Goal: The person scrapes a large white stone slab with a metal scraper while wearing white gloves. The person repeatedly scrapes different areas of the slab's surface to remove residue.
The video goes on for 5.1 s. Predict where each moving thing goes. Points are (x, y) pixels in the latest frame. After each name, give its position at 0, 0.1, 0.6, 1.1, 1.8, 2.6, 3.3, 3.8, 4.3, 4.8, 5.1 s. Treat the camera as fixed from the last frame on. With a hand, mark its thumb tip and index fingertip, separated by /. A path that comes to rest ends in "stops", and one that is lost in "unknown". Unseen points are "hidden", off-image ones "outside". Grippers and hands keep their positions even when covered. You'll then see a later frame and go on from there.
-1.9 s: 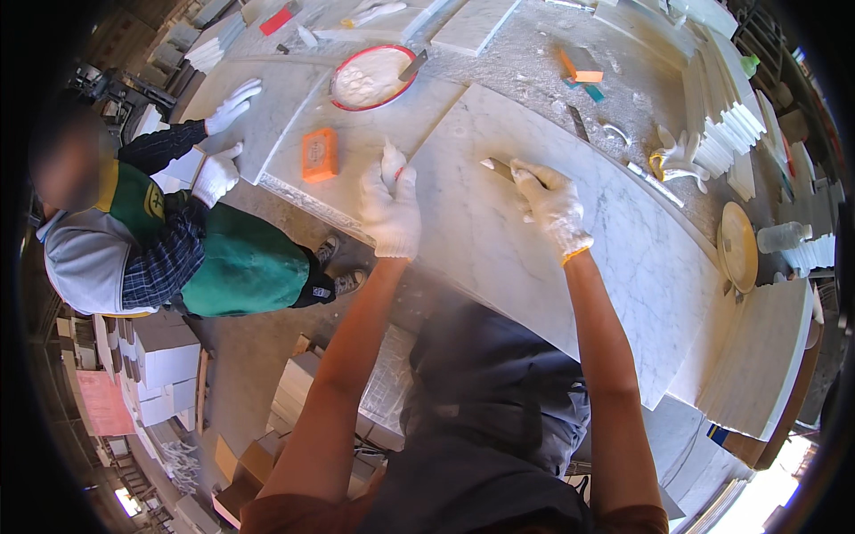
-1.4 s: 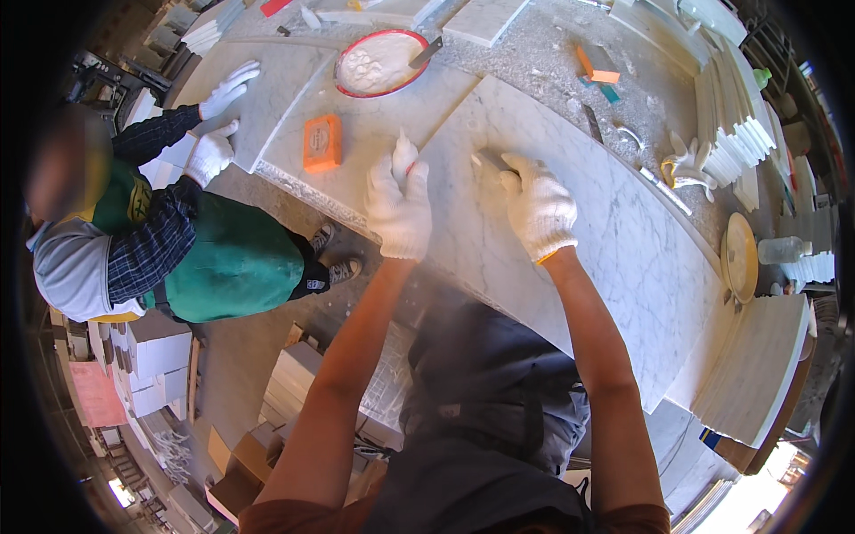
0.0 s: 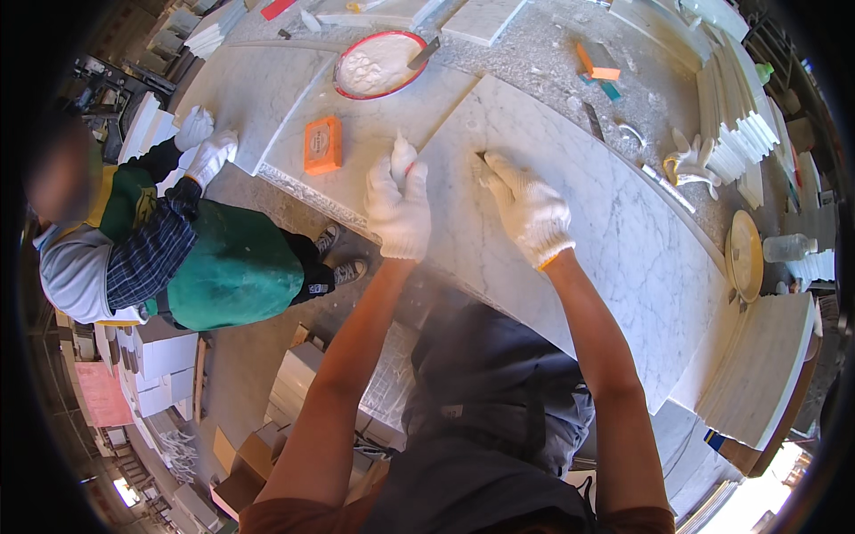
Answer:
metal scraper blade: (484, 159) (478, 151) (513, 182) (526, 201) (524, 202) (530, 202) (747, 279) (731, 269) (736, 270) (594, 195) (492, 170)
small white glue bottle: (402, 156) (401, 155) (405, 154) (433, 149) (438, 152) (439, 152) (382, 152) (381, 152) (379, 155) (387, 154) (392, 158)
left hand: (417, 169)/(396, 152) (417, 169)/(397, 151) (420, 165)/(398, 144) (413, 156)/(430, 135) (422, 155)/(433, 138) (427, 156)/(435, 138) (388, 166)/(380, 139) (383, 166)/(380, 144) (384, 163)/(376, 148) (398, 164)/(382, 150) (402, 164)/(386, 153)
right hand: (488, 186)/(485, 160) (482, 175)/(480, 150) (518, 214)/(523, 186) (524, 238)/(532, 208) (522, 238)/(531, 207) (526, 236)/(540, 204) (748, 291)/(750, 279) (738, 274)/(734, 269) (747, 281)/(740, 275) (614, 202)/(601, 196) (508, 172)/(506, 171)

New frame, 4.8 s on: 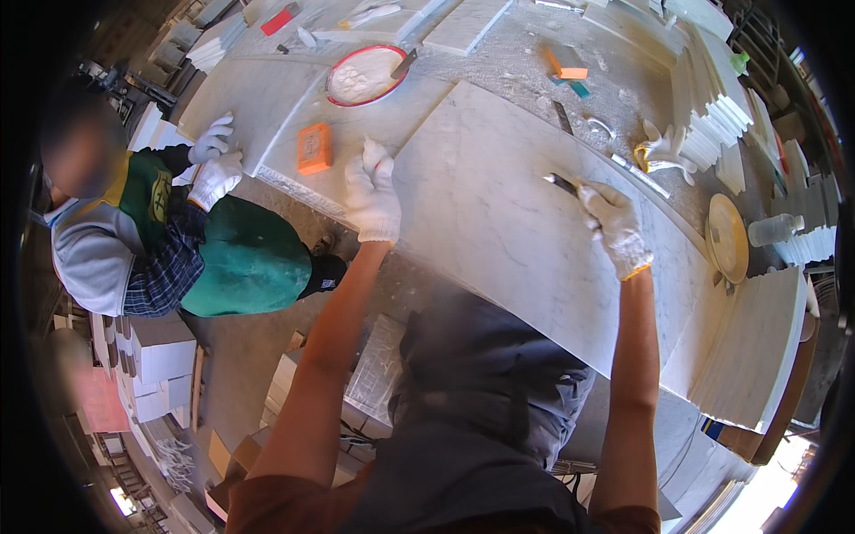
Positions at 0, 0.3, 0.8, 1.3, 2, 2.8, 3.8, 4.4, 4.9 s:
metal scraper blade: (564, 184) (468, 166) (441, 160) (438, 170) (430, 165) (459, 169) (487, 185) stops
small white glue bottle: (373, 155) (377, 158) (378, 159) (378, 159) (377, 158) (383, 155) (396, 158) stops
left hand: (382, 163)/(368, 151) (386, 164)/(372, 154) (390, 167)/(371, 153) (388, 165)/(375, 155) (390, 168)/(370, 154) (394, 166)/(377, 148) (380, 164)/(384, 149) stops
right hand: (582, 188)/(572, 185) (481, 166)/(481, 167) (454, 171)/(455, 157) (444, 182)/(447, 162) (438, 190)/(434, 166) (465, 201)/(465, 171) (492, 219)/(497, 190) stops

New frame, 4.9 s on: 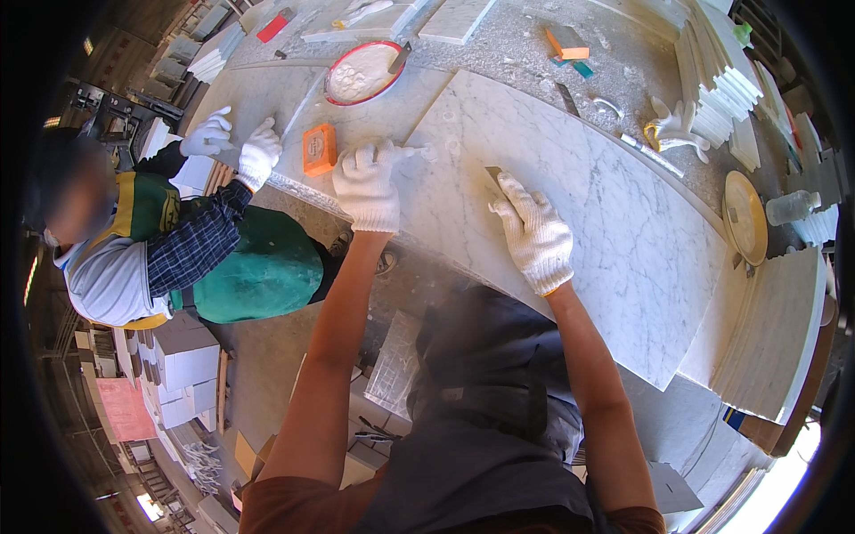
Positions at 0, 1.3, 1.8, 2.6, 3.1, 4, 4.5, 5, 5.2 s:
metal scraper blade: (494, 175) (552, 202) (554, 202) (472, 105) (451, 106) (443, 110) (445, 114) (445, 130) (444, 107)
small white glue bottle: (399, 154) (373, 128) (376, 128) (377, 136) stops
left hand: (381, 162)/(391, 141) (386, 135)/(366, 124) (400, 160)/(367, 135) (392, 145)/(364, 134) (392, 143)/(370, 138) (388, 140)/(376, 138) stops
right hand: (500, 206)/(505, 179) (560, 229)/(563, 219) (560, 231)/(564, 221) (490, 128)/(491, 112) (466, 117)/(457, 101) (461, 119)/(450, 111) (463, 120)/(448, 111) (467, 135)/(452, 126) (463, 119)/(450, 107)

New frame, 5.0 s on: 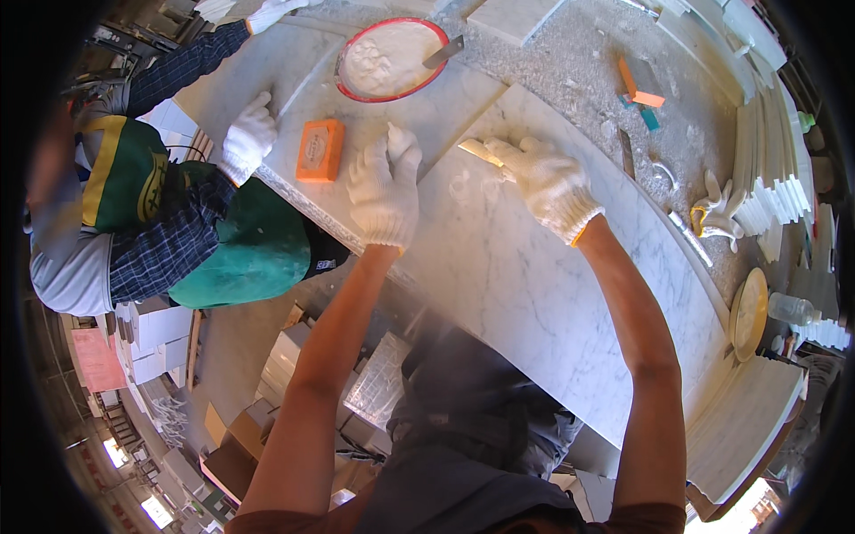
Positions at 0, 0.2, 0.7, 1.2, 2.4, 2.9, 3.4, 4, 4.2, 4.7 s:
metal scraper blade: (480, 152) (485, 125) (497, 149) (488, 167) (486, 177) (485, 163) (462, 168) (454, 174) (453, 183) (456, 166)
right hand: (505, 166)/(488, 148) (505, 147)/(492, 126) (522, 167)/(503, 146) (479, 192)/(499, 166) (491, 200)/(488, 165) (473, 212)/(472, 176) (467, 187)/(474, 171) (465, 189)/(455, 165) (461, 194)/(455, 176) (469, 188)/(463, 169)

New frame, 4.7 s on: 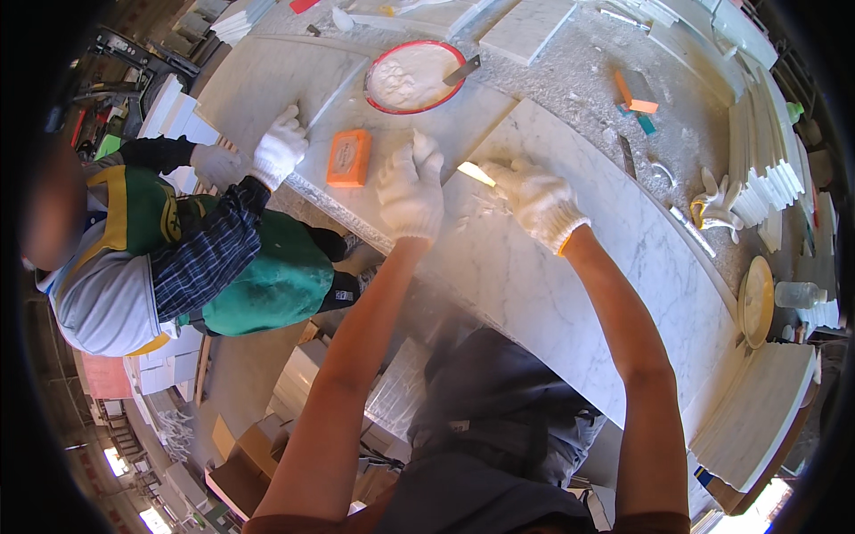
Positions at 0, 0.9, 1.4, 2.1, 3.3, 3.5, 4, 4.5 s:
metal scraper blade: (476, 174) hidden hidden (625, 149) (510, 135) (503, 154) (522, 263) (758, 330)
small white glue bottle: (423, 147) (405, 145) (404, 146) (405, 148) (410, 152) (413, 151) (410, 148) (391, 144)
left hand: (432, 160)/(415, 146) (421, 150)/(407, 142) (418, 153)/(413, 147) (418, 153)/(410, 144) (423, 159)/(408, 151) (422, 158)/(408, 150) (422, 157)/(404, 147) (410, 148)/(395, 137)
right hand: (488, 193)/(482, 177) (508, 159)/(512, 155) (549, 139)/(548, 128) (631, 159)/(622, 152) (521, 170)/(507, 141) (517, 169)/(504, 143) (542, 293)/(537, 271) (751, 351)/(752, 338)

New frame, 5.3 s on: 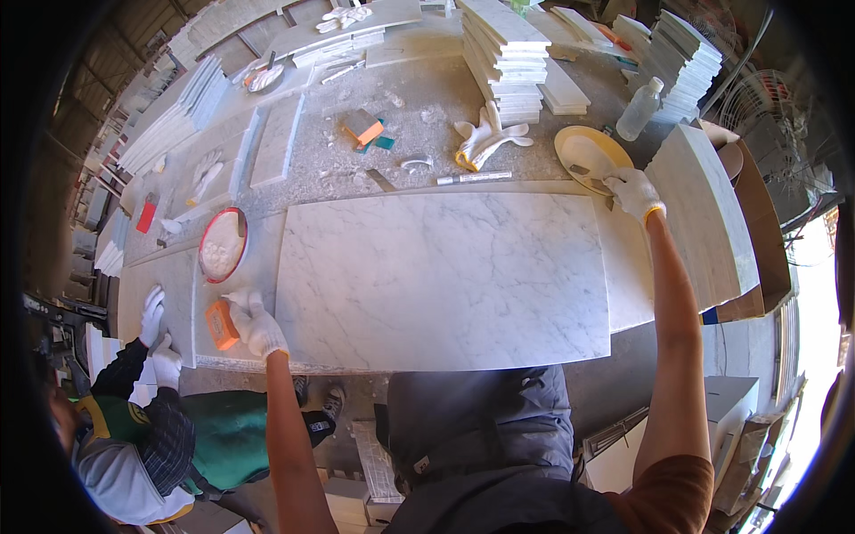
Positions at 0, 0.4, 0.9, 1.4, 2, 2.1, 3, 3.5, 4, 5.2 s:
metal scraper blade: (603, 186) (600, 182) (602, 183) (402, 276) (330, 315) (327, 317) (334, 325) (322, 332) (319, 317) (325, 340)
small white glue bottle: (239, 298) (240, 298) (249, 294) (252, 300) (260, 301) stops
left hand: (252, 295)/(239, 294) (252, 295)/(238, 293) (261, 290)/(245, 294) (263, 298)/(255, 295) (270, 303)/(253, 302) stops
right hand: (609, 179)/(605, 179) (612, 179)/(607, 180) (619, 182)/(612, 181) (420, 267)/(416, 267) (345, 308)/(343, 300) (343, 312)/(339, 301) (353, 333)/(345, 318) (339, 349)/(326, 327) (340, 334)/(330, 313) (347, 351)/(331, 338)

